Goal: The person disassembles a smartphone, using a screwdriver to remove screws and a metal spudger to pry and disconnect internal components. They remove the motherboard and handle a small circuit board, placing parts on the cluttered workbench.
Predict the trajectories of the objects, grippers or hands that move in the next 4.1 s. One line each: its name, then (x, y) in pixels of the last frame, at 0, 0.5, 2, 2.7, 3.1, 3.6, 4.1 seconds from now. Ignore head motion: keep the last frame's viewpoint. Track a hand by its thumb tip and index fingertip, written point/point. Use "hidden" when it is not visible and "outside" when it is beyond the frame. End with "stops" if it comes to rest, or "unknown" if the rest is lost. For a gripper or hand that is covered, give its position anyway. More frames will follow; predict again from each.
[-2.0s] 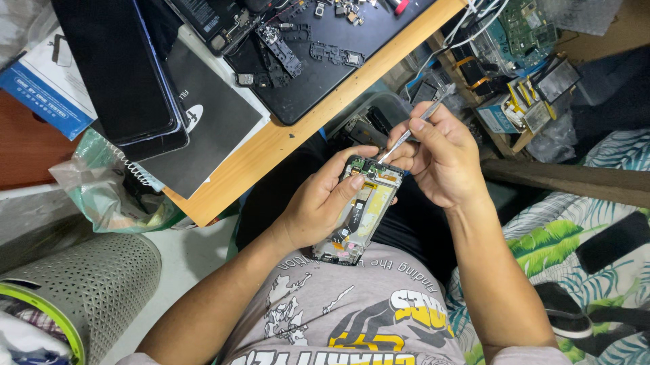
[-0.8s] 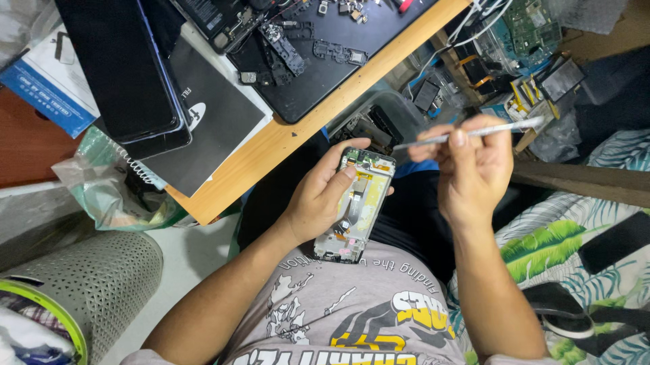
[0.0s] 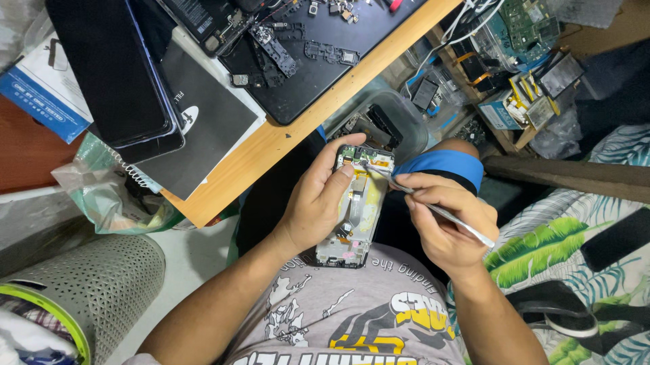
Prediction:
metal spudger: (431, 206) (433, 223) (440, 151) (437, 130) (446, 141) (426, 125) (415, 185)
left hand: (351, 168)/(365, 138) (351, 177)/(361, 145) (360, 177)/(379, 151) (360, 180)/(378, 155) (357, 176)/(374, 153) (359, 177)/(376, 155) (358, 176)/(371, 151)
right hand: (412, 193)/(420, 191) (412, 202)/(423, 202) (427, 159)/(430, 155) (424, 137)/(423, 134) (422, 152)/(423, 146) (417, 128)/(414, 129) (387, 185)/(385, 169)

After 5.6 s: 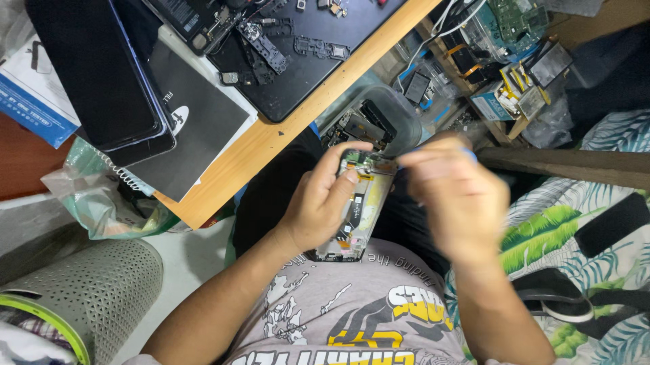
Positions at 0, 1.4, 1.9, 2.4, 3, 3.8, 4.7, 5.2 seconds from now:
opened smartphone frame: (355, 207) (356, 220) (357, 220) (358, 222) (353, 208) (302, 246) (302, 221) (305, 213)
metal spudger: hidden (413, 209) (417, 208) (417, 217) (435, 206) (430, 173) (460, 159) (430, 157)
small green circuit board: (359, 158) (352, 155) (355, 154) (357, 158) (355, 153) (357, 208) (348, 173) (349, 169)
left hand: (353, 173)/(368, 146) (348, 168)/(367, 149) (350, 171)/(364, 131) (351, 174)/(370, 146) (349, 167)/(365, 142) (341, 214)/(342, 221) (333, 180)/(342, 180) (336, 179)/(350, 169)
right hand: (431, 165)/(414, 166) (398, 195)/(400, 191) (403, 199)/(407, 195) (404, 202)/(406, 199) (429, 199)/(430, 196) (411, 180)/(417, 169) (438, 159)/(441, 154) (422, 154)/(423, 150)

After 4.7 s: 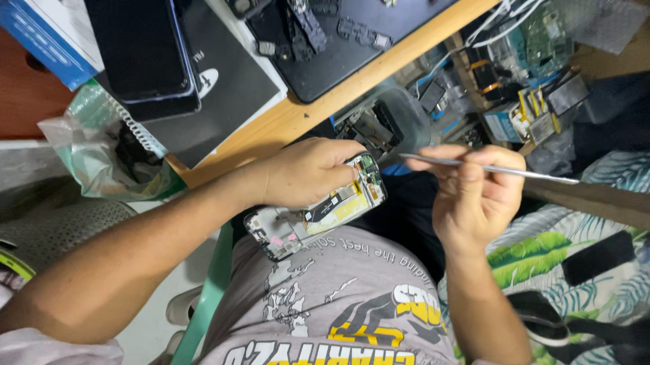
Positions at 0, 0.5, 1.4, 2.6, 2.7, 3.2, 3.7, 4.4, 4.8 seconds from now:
opened smartphone frame: (317, 209) (321, 201) (324, 204) (326, 214) (325, 214) (325, 217) (325, 217) (349, 199) (345, 197)
metal spudger: (487, 168) (453, 163) (444, 144) (446, 154) (444, 153) (431, 158) (444, 160) (473, 179) (464, 177)
small green circuit board: (370, 167) (371, 164) (374, 167) (372, 180) (371, 178) (371, 182) (368, 182) (368, 174) (360, 173)
left hand: (356, 172)/(361, 174) (359, 171)/(370, 164) (364, 171)/(372, 168) (370, 187)/(370, 184) (370, 185)/(371, 182) (370, 188)/(369, 186) (367, 188)/(369, 184) (366, 181)/(373, 171) (359, 181)/(369, 170)
right hand: (466, 165)/(469, 161) (446, 159)/(446, 156) (431, 148)/(431, 142) (424, 166)/(429, 155) (424, 165)/(427, 155) (420, 167)/(422, 157) (417, 174)/(424, 166) (443, 177)/(451, 173) (431, 174)/(442, 169)

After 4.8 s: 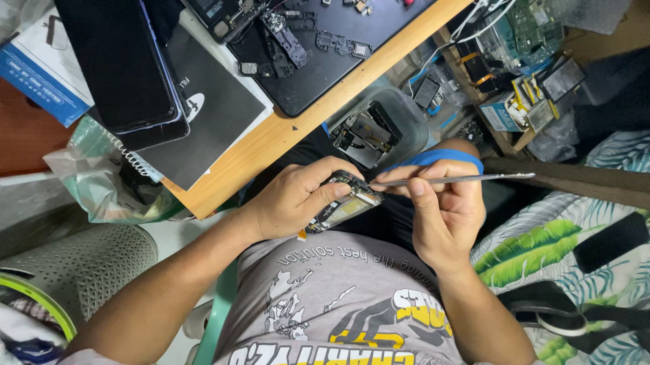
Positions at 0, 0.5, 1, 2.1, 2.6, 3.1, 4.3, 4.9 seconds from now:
opened smartphone frame: (335, 207) (340, 202) (354, 198) (350, 201) stops
metal spudger: (452, 179) (427, 143) (427, 105) (422, 113) (443, 157) (427, 166) stops
small green circuit board: (348, 181) (351, 174) (357, 148) (351, 152) stops
left hand: (347, 190)/(357, 178) (347, 180)/(356, 170) (359, 154)/(372, 140) (358, 177)/(361, 144) (356, 178)/(357, 144) (355, 178)/(365, 148) stops
right hand: (418, 179)/(429, 173) (412, 150)/(412, 144) (414, 110)/(412, 109) (408, 116)/(405, 118) (416, 154)/(426, 151) (418, 158)/(414, 156) (415, 161)/(402, 159) (419, 159)/(408, 159)

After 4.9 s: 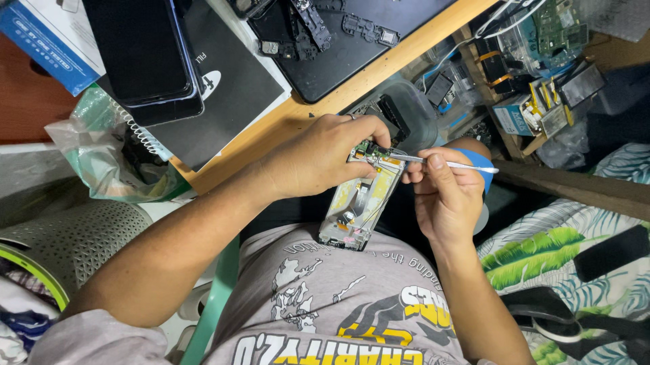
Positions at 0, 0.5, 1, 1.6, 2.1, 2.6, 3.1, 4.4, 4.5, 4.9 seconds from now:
metal spudger: (442, 163) (436, 159) (433, 159) (436, 161) (429, 151) (420, 140) (422, 148) (447, 148) (455, 148) (454, 136)
small green circuit board: (367, 148) (366, 148) (368, 148) (366, 148) (369, 146) (372, 145) (376, 146) (430, 141) (443, 143) (448, 126)
left hand: (376, 176)/(381, 143) (374, 174)/(381, 143) (375, 175)/(382, 142) (373, 174)/(380, 144) (373, 170)/(379, 120) (373, 172)/(370, 129) (375, 173)/(371, 135) (371, 176)/(375, 136) (366, 177)/(374, 133) (349, 195)/(350, 141)
right hand: (439, 157)/(427, 156) (439, 152)/(422, 154) (436, 152)/(419, 155) (439, 155)/(425, 154) (440, 143)/(433, 139) (385, 155)/(389, 147) (389, 154)/(394, 145) (446, 136)/(434, 139) (459, 135)/(446, 138) (469, 127)/(464, 138)

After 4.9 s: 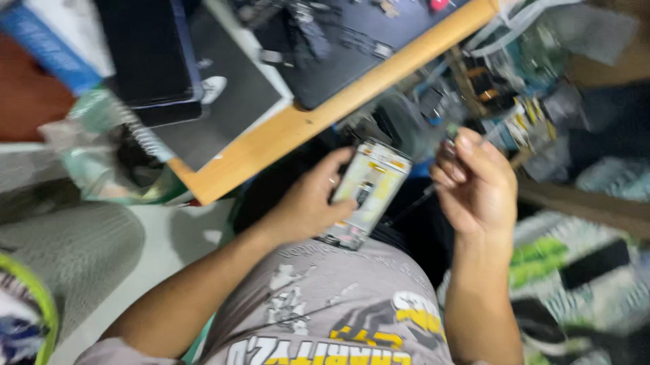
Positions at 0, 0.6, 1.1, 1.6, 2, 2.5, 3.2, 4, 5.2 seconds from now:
opened smartphone frame: (365, 195) (291, 125) (260, 114) (251, 119) (157, 15) (161, 40) stops
metal spudger: (457, 150) (457, 133) (430, 131) (415, 140) (415, 137) (419, 126) (312, 86) (248, 67) (248, 67)
small green circuit board: (451, 140) (412, 131) (388, 127) (377, 135) (376, 138) (373, 130) (317, 164) (351, 162) (375, 136)
black plastic speaker cover: (366, 44) (366, 44) (366, 44) (366, 44) (366, 44) (366, 44) (366, 44) (376, 56) (386, 132)
left hand: (354, 203)/(356, 150) (279, 148)/(265, 79) (267, 143)/(244, 105) (281, 151)/(235, 106) (201, 74)/(141, 17) (244, 82)/(187, 21) (310, 164)/(312, 153) (343, 155)/(348, 146) (358, 132)/(365, 125)
right hand: (471, 142)/(466, 152) (429, 135)/(425, 132) (404, 130)/(401, 128) (393, 137)/(390, 136) (390, 138)/(387, 137) (386, 132)/(385, 123) (338, 123)/(325, 88) (393, 70)/(402, 51) (397, 144)/(399, 124)

